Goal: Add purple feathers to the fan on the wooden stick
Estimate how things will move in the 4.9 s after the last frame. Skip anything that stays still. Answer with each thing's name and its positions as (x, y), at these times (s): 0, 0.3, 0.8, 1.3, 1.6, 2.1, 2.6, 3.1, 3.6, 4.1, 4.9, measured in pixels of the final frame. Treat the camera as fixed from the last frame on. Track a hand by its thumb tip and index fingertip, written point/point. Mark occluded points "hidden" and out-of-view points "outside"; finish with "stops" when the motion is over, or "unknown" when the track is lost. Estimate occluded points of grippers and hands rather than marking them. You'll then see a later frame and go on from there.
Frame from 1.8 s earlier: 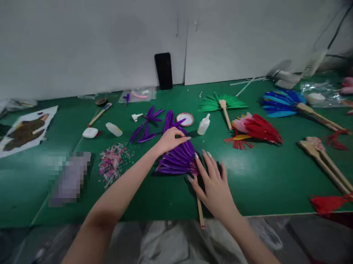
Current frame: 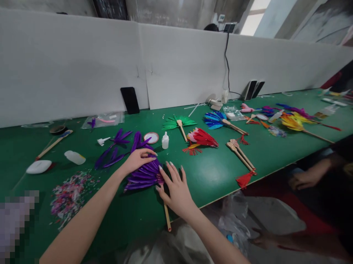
right hand: (159, 187)/(160, 168) (159, 187)/(160, 167) (159, 187)/(159, 169) (158, 187)/(160, 168) (159, 186)/(160, 169) (157, 193)/(157, 170) stops

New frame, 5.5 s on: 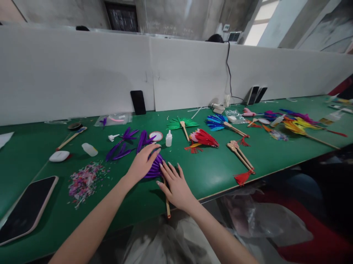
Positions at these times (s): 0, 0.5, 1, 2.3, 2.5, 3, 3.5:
left hand: (158, 151)/(161, 147) (170, 176)/(170, 157) (180, 189)/(176, 164) (172, 196)/(175, 169) (172, 195)/(175, 169) stops
right hand: (159, 183)/(159, 165) (185, 167)/(182, 154) (187, 167)/(185, 154) (155, 150)/(156, 148) stops

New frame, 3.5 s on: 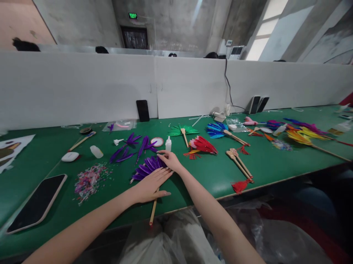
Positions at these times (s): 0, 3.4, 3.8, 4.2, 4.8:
purple feather fan on a wooden stick: (150, 171) (149, 190) stops
right hand: (157, 156)/(157, 154) (176, 174)/(174, 169) (177, 173)/(174, 168) (180, 171)/(177, 168) (183, 178)/(174, 177)

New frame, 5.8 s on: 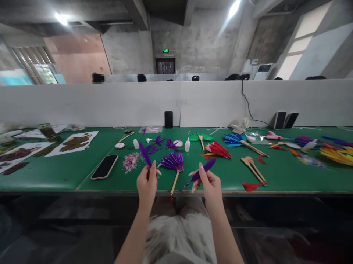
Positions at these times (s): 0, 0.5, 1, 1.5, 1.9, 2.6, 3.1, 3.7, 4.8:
purple feather: (202, 171) (200, 172) (199, 182) (203, 197) (202, 200) (204, 195) (202, 196) (201, 196) (199, 201)
left hand: (156, 162)/(158, 174) (169, 159)/(172, 162) (179, 177)/(176, 181) (177, 182)/(178, 189) (175, 183)/(175, 190) (179, 182)/(178, 189) (175, 183)/(176, 190) (173, 183)/(176, 190) (177, 181)/(175, 189)
right hand: (198, 166)/(192, 177) (192, 170)/(188, 170) (189, 182)/(185, 179) (191, 193)/(184, 189) (190, 194)/(182, 191) (193, 193)/(185, 189) (191, 194)/(184, 191) (190, 194)/(183, 191) (182, 197)/(181, 191)

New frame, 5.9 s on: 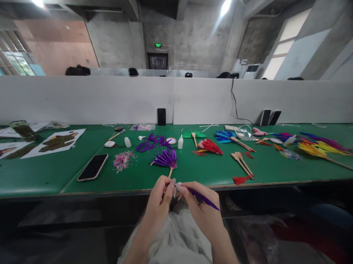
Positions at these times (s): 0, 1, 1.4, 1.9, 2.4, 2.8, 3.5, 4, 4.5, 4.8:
purple feather: (200, 197) (197, 191) (201, 190) (200, 193) (201, 191) (204, 187) (200, 192) (207, 186) (201, 192) (200, 195)
left hand: (173, 183)/(174, 192) (170, 182)/(174, 191) (171, 184)/(175, 187) (170, 185)/(175, 191) (169, 185)/(175, 190) (180, 191)/(182, 193) (186, 208)/(185, 219) (183, 195)/(187, 196) (174, 188)/(173, 191) (171, 187)/(173, 191)
right hand: (182, 188)/(177, 192) (186, 186)/(181, 192) (189, 179)/(189, 199) (186, 181)/(185, 200) (187, 181)/(188, 201) (191, 177)/(194, 195) (188, 186)/(197, 202) (196, 179)/(200, 197) (188, 185)/(190, 206) (186, 189)/(187, 206)

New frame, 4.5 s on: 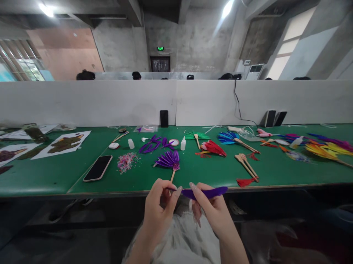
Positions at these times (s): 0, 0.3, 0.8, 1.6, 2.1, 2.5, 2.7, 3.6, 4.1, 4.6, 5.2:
left hand: (177, 189)/(176, 192) (174, 188)/(176, 192) (172, 187)/(176, 193) (173, 186)/(178, 192) (173, 185)/(179, 192) (177, 188)/(178, 191) (176, 187)/(178, 191) (178, 185)/(181, 180) (177, 186)/(181, 179) (175, 185)/(181, 180) (177, 187)/(181, 191)

